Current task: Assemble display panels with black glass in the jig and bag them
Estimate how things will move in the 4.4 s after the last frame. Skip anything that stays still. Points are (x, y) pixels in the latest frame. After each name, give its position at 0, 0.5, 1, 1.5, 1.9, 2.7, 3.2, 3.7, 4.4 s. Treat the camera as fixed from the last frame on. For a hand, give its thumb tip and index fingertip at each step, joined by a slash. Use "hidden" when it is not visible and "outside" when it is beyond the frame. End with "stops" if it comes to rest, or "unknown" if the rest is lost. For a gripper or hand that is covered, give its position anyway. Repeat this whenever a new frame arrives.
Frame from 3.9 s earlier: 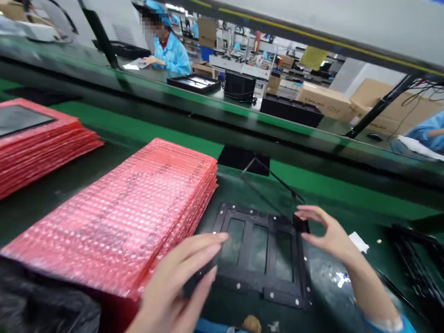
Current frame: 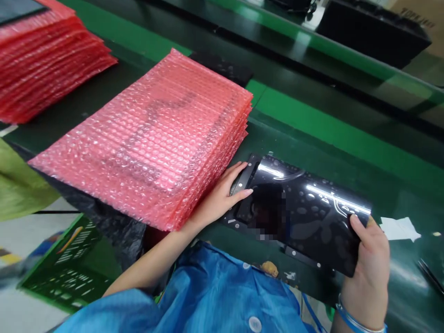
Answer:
display panel with black glass and ribbon cable: (305, 215) (299, 214) (299, 215) (297, 216) (296, 214) (282, 202) (291, 203) (318, 207) (316, 175)
left hand: (251, 191)/(249, 165) (247, 193)/(252, 170) (246, 194)/(256, 175) (250, 198)/(258, 183) (250, 197)/(258, 182) (318, 264)/(323, 242) (312, 198)/(318, 185) (308, 178)/(309, 168) unknown
right hand: (346, 214)/(348, 210) (336, 212)/(337, 209) (332, 212)/(337, 210) (331, 212)/(335, 205) (331, 211)/(338, 226) (323, 193)/(344, 202) (340, 190)/(342, 199) (362, 191)/(352, 208) (368, 194)/(344, 213)

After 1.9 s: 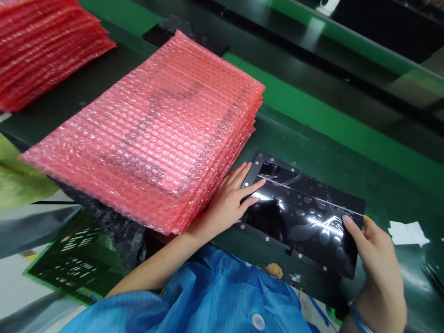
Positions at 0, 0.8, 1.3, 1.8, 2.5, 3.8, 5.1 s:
display panel with black glass and ribbon cable: (304, 216) (274, 198) (272, 191) (278, 194) (277, 169) (304, 156) (289, 94)
left hand: (256, 196)/(266, 181) (325, 266)/(330, 244) (322, 200)/(328, 186) (323, 180)/(323, 169) unknown
right hand: (341, 214)/(347, 229) (331, 194)/(353, 204) (350, 191)/(351, 201) (379, 195)/(364, 211) (386, 200)/(356, 217) (399, 194)/(370, 198) (419, 169)/(433, 165)

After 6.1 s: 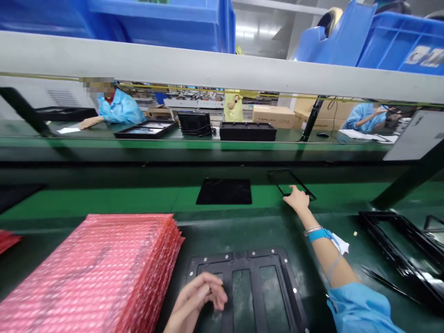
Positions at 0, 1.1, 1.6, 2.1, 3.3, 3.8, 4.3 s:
display panel with black glass and ribbon cable: hidden hidden (82, 311) (82, 311) (27, 301) (226, 290) (286, 257)
thin black plastic bezel frame: (291, 185) (249, 322) stops
pink bubble wrap bag: (94, 273) (84, 303) outside outside outside hidden hidden
right hand: (287, 200)/(290, 190) outside (301, 268)/(301, 255) (312, 266)/(310, 260) unknown

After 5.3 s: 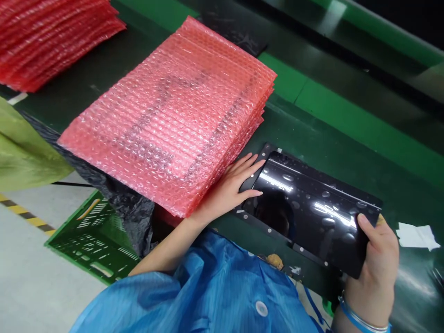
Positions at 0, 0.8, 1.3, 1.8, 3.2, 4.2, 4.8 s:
display panel with black glass and ribbon cable: (314, 213) (313, 211) (314, 211) (306, 208) (291, 195) (316, 180) (323, 165)
left hand: (261, 192)/(267, 161) (259, 192)/(269, 169) (259, 190)/(272, 177) (260, 190)/(272, 176) (331, 193)/(323, 175) (274, 122)/(270, 132) (267, 115)/(269, 121)

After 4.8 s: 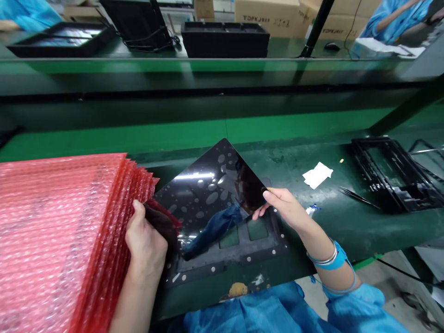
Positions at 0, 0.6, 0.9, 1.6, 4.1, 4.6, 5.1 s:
display panel with black glass and ribbon cable: (208, 197) (236, 172) (237, 170) hidden (190, 139) stops
pink bubble wrap bag: (52, 242) (52, 242) (52, 242) (52, 242) hidden hidden (163, 291)
left hand: (138, 196)/(147, 196) (196, 209)/(198, 209) (205, 213)/(200, 215) (165, 210)/(173, 190) unknown
right hand: (260, 191)/(259, 207) (276, 173)/(275, 186) (276, 173)/(279, 184) unknown

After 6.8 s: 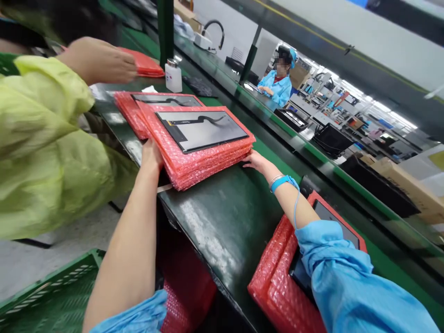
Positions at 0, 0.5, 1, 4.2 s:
stack of panels in pink bubble wrap: (198, 141) (219, 167) (263, 202) hidden
left hand: (171, 137)/(166, 133) (191, 166)/(187, 164) (224, 202)/(220, 195) outside

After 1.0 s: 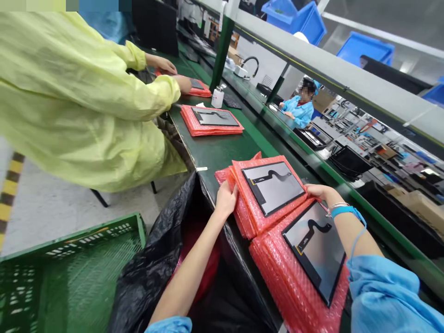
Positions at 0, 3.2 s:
left hand: (240, 184)/(237, 180) outside
right hand: (290, 191)/(290, 191) outside

